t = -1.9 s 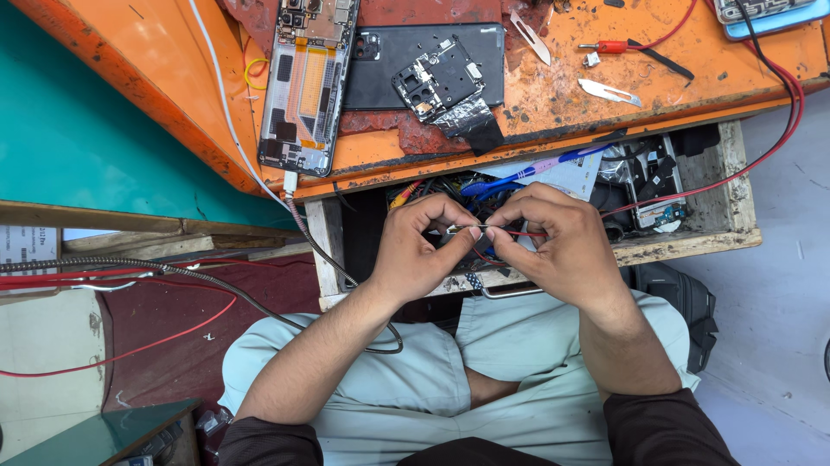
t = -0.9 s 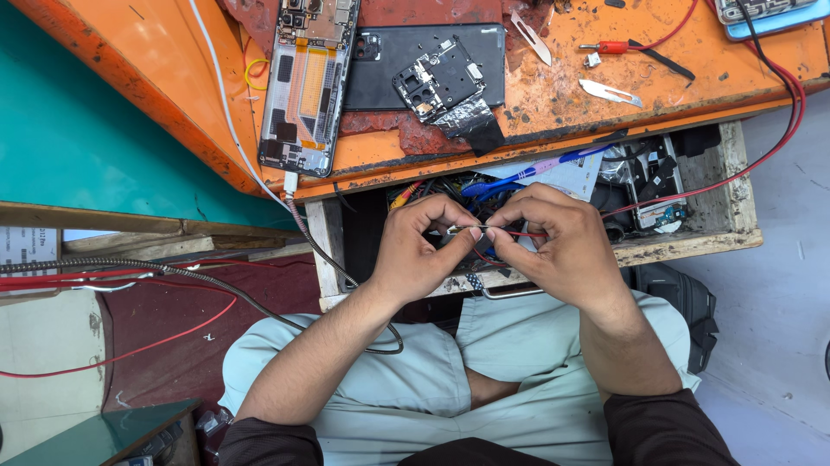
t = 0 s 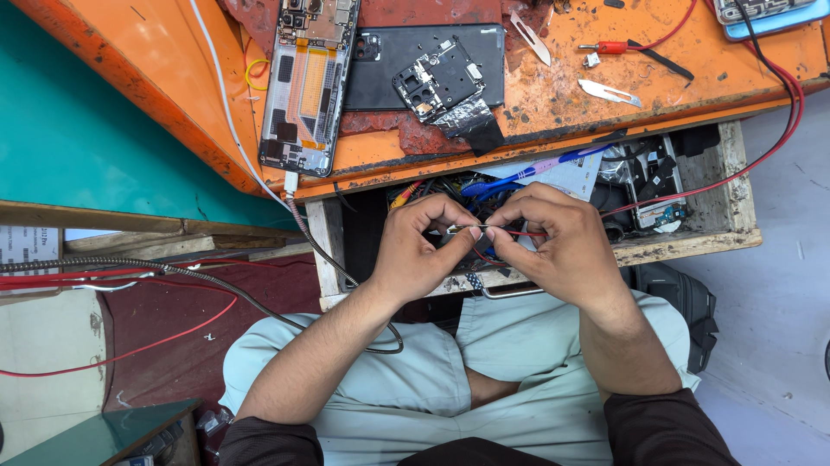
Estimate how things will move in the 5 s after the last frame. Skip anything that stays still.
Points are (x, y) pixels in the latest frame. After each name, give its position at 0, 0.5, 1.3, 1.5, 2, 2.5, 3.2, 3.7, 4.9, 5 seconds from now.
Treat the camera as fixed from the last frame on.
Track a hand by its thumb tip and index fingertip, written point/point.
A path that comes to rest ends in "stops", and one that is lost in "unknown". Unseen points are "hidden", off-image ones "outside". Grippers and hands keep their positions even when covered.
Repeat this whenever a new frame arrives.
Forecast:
red and black power leads: (713, 185) (713, 185) (712, 185) (712, 185) (707, 183) (701, 187) (687, 189) (682, 186) stops
left hand: (475, 233)/(469, 230) (476, 233)/(468, 231) (476, 233)/(469, 232) (475, 233)/(469, 231) (473, 233)/(465, 230) (476, 236)/(468, 231) (423, 257)/(396, 206) (455, 254)/(397, 208) (459, 267)/(396, 211) (459, 263)/(396, 218)

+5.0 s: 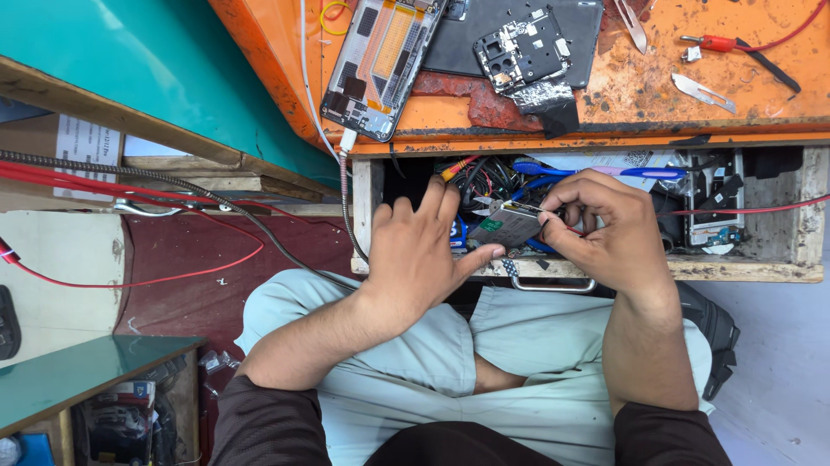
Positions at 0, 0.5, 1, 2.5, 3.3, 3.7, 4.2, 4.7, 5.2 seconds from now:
red and black power leads: (761, 210) (761, 213) (756, 210) (756, 210) (757, 207) (754, 205) (753, 218) stops
left hand: (500, 253)/(442, 196) (532, 271)/(497, 197) (544, 255)/(529, 215) (539, 257)/(525, 249) (551, 284)/(545, 241) (546, 301)/(577, 304) (561, 328)/(557, 305) (506, 221)/(515, 187) (510, 232)/(501, 186)

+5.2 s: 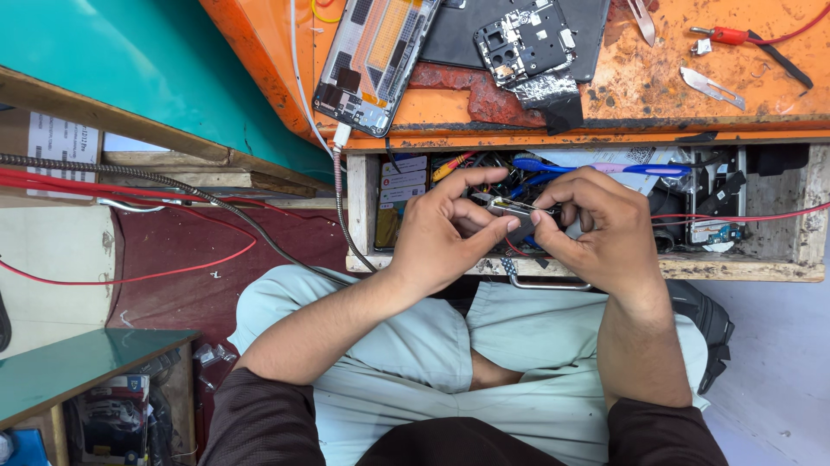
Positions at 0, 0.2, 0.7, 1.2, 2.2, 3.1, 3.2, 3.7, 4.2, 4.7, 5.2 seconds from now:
flat grey phone battery: (519, 216) (517, 217) (514, 227) (515, 230) (521, 238) stops
left hand: (509, 225)/(501, 178) (511, 228)/(506, 204) (512, 235)/(498, 226) (516, 235)/(493, 236) stops
right hand: (533, 217)/(541, 205) (531, 220)/(540, 208) (530, 230)/(538, 214) stops

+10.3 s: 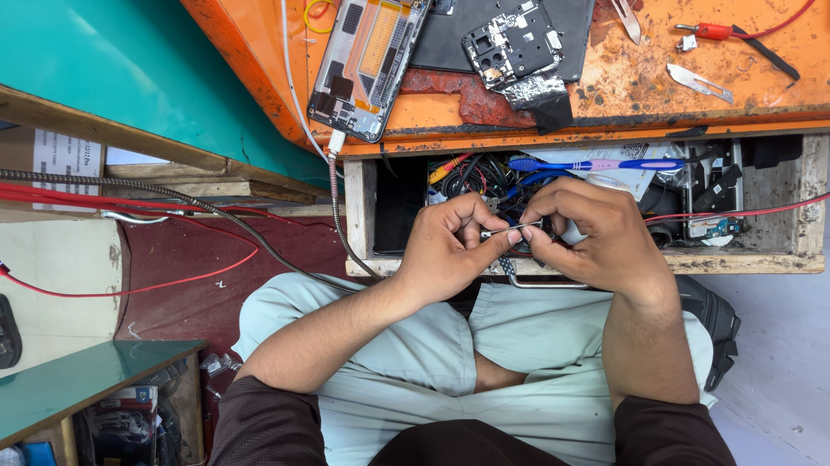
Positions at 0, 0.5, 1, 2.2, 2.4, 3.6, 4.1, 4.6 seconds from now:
flat grey phone battery: (514, 233) (514, 233) (517, 236) (525, 194) (533, 108) (541, 220) (537, 233) (523, 241)
red and black power leads: (756, 211) (757, 211) (778, 212) outside outside outside outside (824, 215)
left hand: (513, 238)/(495, 236) (515, 237)/(494, 235) (517, 240)/(494, 242) (528, 194)/(510, 195) (534, 110)/(505, 113) (545, 225)/(512, 222) (536, 239)/(511, 236) (522, 247)/(502, 245)
right hand: (528, 231)/(530, 217) (527, 231)/(531, 217) (531, 235)/(533, 221) (547, 190)/(550, 176) (561, 105)/(572, 88) (564, 219)/(588, 198) (556, 234)/(573, 218) (540, 244)/(549, 228)

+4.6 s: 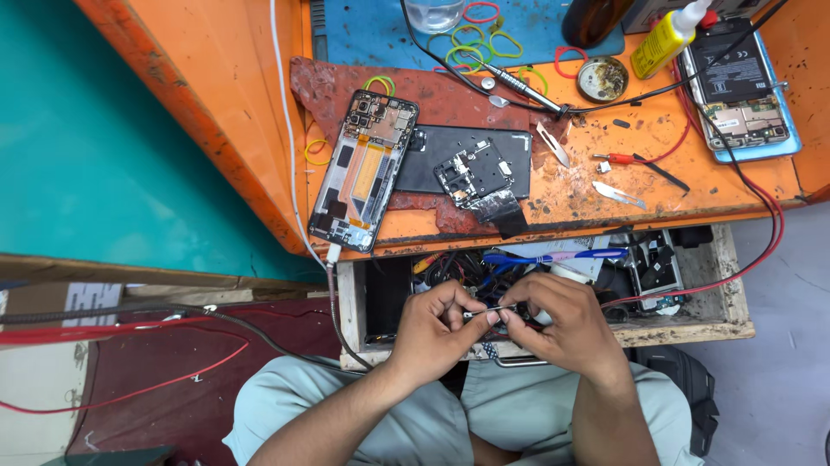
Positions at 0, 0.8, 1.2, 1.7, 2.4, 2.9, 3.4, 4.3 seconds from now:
flat grey phone battery: (492, 313) (495, 289) (495, 283) stops
red and black power leads: (700, 287) (708, 260) (707, 248) (707, 244) stops
left hand: (492, 318)/(476, 316) (495, 294)/(481, 293) (496, 287)/(477, 290) stops
right hand: (505, 316)/(510, 303) (508, 291)/(515, 278) (509, 284)/(515, 271) stops

